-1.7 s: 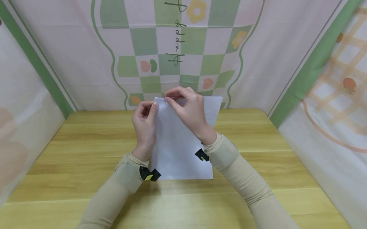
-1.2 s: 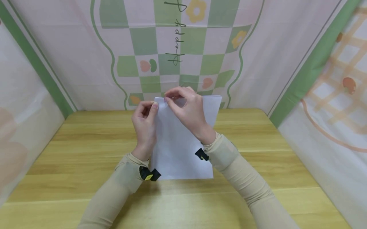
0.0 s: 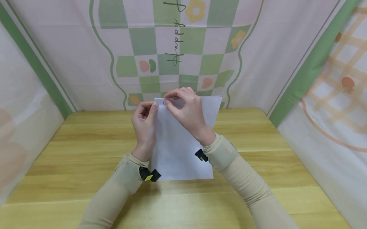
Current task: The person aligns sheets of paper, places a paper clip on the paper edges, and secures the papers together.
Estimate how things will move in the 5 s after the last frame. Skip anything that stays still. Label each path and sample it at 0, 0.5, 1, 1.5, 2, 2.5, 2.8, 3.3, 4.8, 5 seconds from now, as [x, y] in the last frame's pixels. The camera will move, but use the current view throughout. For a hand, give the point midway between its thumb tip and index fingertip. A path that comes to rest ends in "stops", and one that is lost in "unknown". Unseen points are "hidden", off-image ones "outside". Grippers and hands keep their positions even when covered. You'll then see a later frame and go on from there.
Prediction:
pink paper clip: [165, 101] [165, 102] [165, 102] [165, 102] [162, 101] [161, 100] [159, 99] stops
left hand: [164, 103] [164, 103] [164, 103] [164, 103] [162, 102] [161, 102] [159, 101] stops
right hand: [174, 98] [174, 99] [174, 99] [174, 99] [186, 98] [200, 97] [207, 94] [217, 94] [208, 119] [208, 121]

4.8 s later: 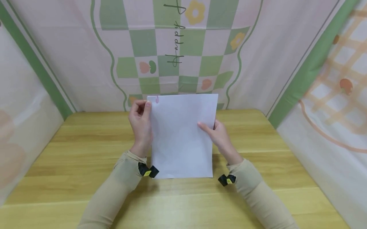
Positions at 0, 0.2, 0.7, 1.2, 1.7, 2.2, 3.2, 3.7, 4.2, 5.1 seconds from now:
pink paper clip: [157, 99] [157, 99] [157, 100] [159, 101] [160, 97] [160, 95] [163, 96] [165, 98] [165, 100] [166, 110]
left hand: [157, 102] [157, 101] [157, 102] [160, 107] [163, 115] [166, 126] [167, 127] [167, 126] [168, 126] [168, 131]
right hand: [208, 120] [208, 122] [208, 122] [209, 121] [209, 120] [209, 120] [210, 122] [209, 123] [207, 122] [205, 129]

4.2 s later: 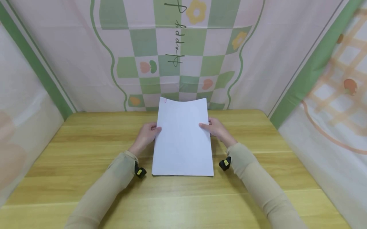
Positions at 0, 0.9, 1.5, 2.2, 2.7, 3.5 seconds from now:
pink paper clip: [165, 101] [166, 110] [166, 114] stops
left hand: [169, 127] [169, 132] [169, 133] [167, 131] [166, 133] [165, 133]

